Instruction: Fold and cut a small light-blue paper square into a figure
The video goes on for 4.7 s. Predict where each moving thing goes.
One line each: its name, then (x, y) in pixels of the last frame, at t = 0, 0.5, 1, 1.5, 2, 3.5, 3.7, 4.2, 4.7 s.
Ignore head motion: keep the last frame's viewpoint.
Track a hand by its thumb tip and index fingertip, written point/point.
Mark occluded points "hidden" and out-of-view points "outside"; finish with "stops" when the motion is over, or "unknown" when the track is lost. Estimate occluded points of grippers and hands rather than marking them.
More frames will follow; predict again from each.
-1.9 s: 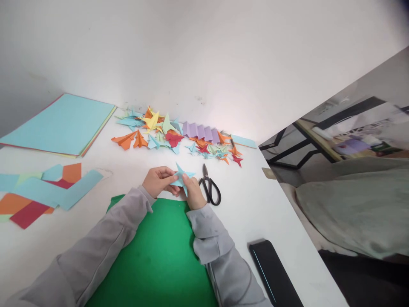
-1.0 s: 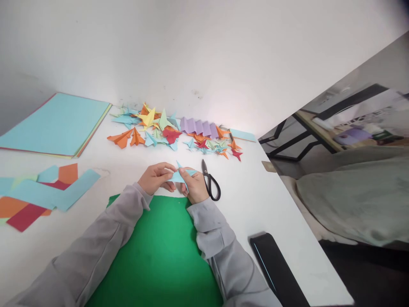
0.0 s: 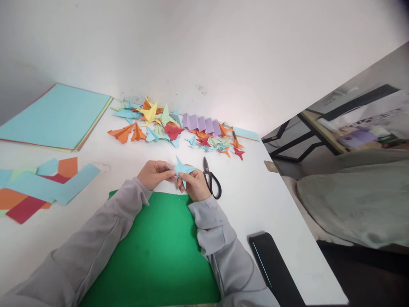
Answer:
left hand: (179, 173)/(176, 173) (179, 172)/(168, 172) (179, 173)/(168, 171) (179, 173)/(167, 171) (177, 171)/(167, 169) (179, 178)/(173, 170) (177, 180)/(171, 169) (176, 178)/(176, 169) (178, 174)/(175, 167)
right hand: (177, 173)/(177, 175) (176, 174)/(173, 170) (175, 174)/(172, 173) (175, 175)/(173, 172) (174, 176)/(173, 174) (175, 177)/(176, 165) stops

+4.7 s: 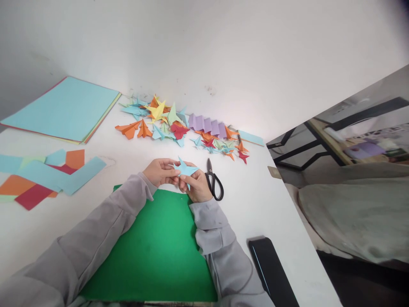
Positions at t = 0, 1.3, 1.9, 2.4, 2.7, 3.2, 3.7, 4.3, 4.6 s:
left hand: (184, 172)/(180, 166) (183, 166)/(174, 167) (181, 166)/(177, 163) (184, 178)/(180, 175) (183, 177)/(181, 171) (184, 176)/(183, 173) (185, 175)/(181, 172) stops
right hand: (179, 175)/(179, 164) (182, 175)/(179, 161) (186, 167)/(185, 172) (183, 167)/(184, 172) (188, 165)/(188, 170) (187, 165)/(187, 170) (182, 170)/(187, 167) (180, 175)/(184, 173) (182, 173)/(185, 173)

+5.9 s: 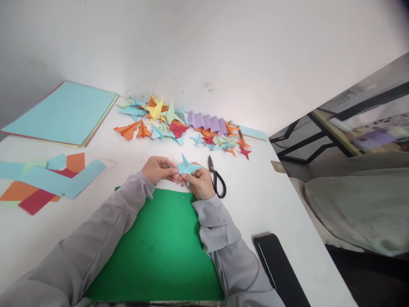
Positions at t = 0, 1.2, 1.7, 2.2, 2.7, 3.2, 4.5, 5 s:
light-blue folded paper figure: (187, 167) (183, 165) (183, 165) (183, 164) (181, 165) (184, 163) (178, 171) (176, 164)
left hand: (183, 171)/(176, 169) (181, 171)/(174, 164) (180, 171)/(175, 164) (181, 172)/(175, 164) (181, 176)/(180, 170) (177, 171)/(179, 164) (183, 180)/(182, 167) (181, 175)/(180, 160)
right hand: (180, 175)/(183, 172) (182, 171)/(180, 175) (181, 174)/(182, 178) (180, 171)/(178, 176) (180, 172)/(179, 179) (184, 168)/(184, 176) (183, 167)/(186, 175) (179, 172)/(182, 174)

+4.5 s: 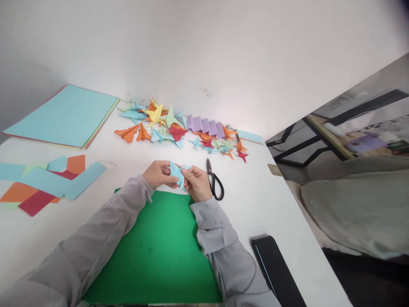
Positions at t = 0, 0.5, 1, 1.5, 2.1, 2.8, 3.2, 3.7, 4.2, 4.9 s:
light-blue folded paper figure: (177, 173) (176, 167) (177, 167) (177, 169) (175, 164) (177, 165) (179, 166) stops
left hand: (182, 182)/(181, 170) (180, 177)/(179, 162) (179, 178)/(175, 162) (178, 177)/(177, 165) (180, 172)/(172, 168) (176, 167)/(174, 161) (178, 171)/(176, 168) (183, 173)/(178, 171) stops
right hand: (182, 169)/(185, 178) (178, 174)/(181, 176) (176, 177)/(180, 179) (176, 179)/(179, 180) (175, 178)/(183, 168) (179, 174)/(179, 173) (177, 175)/(179, 173) (183, 168)/(185, 173) (181, 170)/(185, 173) (179, 171)/(185, 174)

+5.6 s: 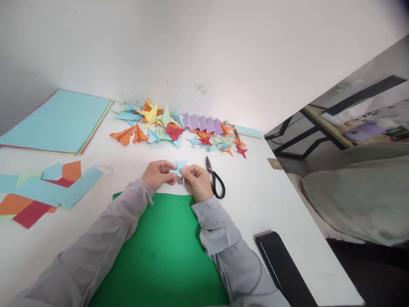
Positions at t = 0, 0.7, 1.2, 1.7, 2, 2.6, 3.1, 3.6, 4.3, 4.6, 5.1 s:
light-blue folded paper figure: (180, 169) (178, 169) (179, 169) (178, 170) (178, 169) (178, 167) (178, 170) (179, 167) (177, 162) stops
left hand: (183, 176)/(175, 170) (183, 177)/(175, 170) (181, 176)/(174, 169) (179, 176)/(173, 168) (178, 174)/(173, 167) (180, 172)/(176, 167) (182, 178)/(176, 170) (177, 171)/(176, 166) (178, 168)/(175, 165) (177, 169)/(174, 164) (181, 172)/(175, 169)
right hand: (181, 169)/(184, 174) (178, 175)/(184, 165) (178, 175)/(184, 163) (183, 171)/(183, 164) (180, 172)/(184, 168) (177, 175)/(181, 172) (177, 177)/(182, 171) (184, 169)/(187, 165) (176, 175)/(177, 173) (178, 174)/(178, 171) (178, 174)/(179, 169)

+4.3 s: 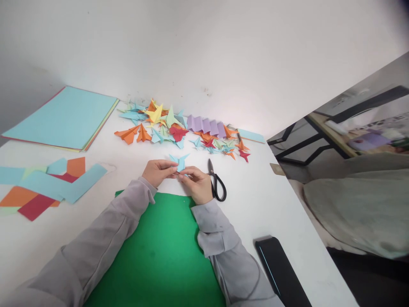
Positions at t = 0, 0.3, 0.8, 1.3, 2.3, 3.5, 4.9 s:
right hand: (178, 176)/(180, 173) (180, 174)/(181, 172) (180, 174)/(182, 169) (181, 174)/(182, 173) (183, 170)/(185, 171) stops

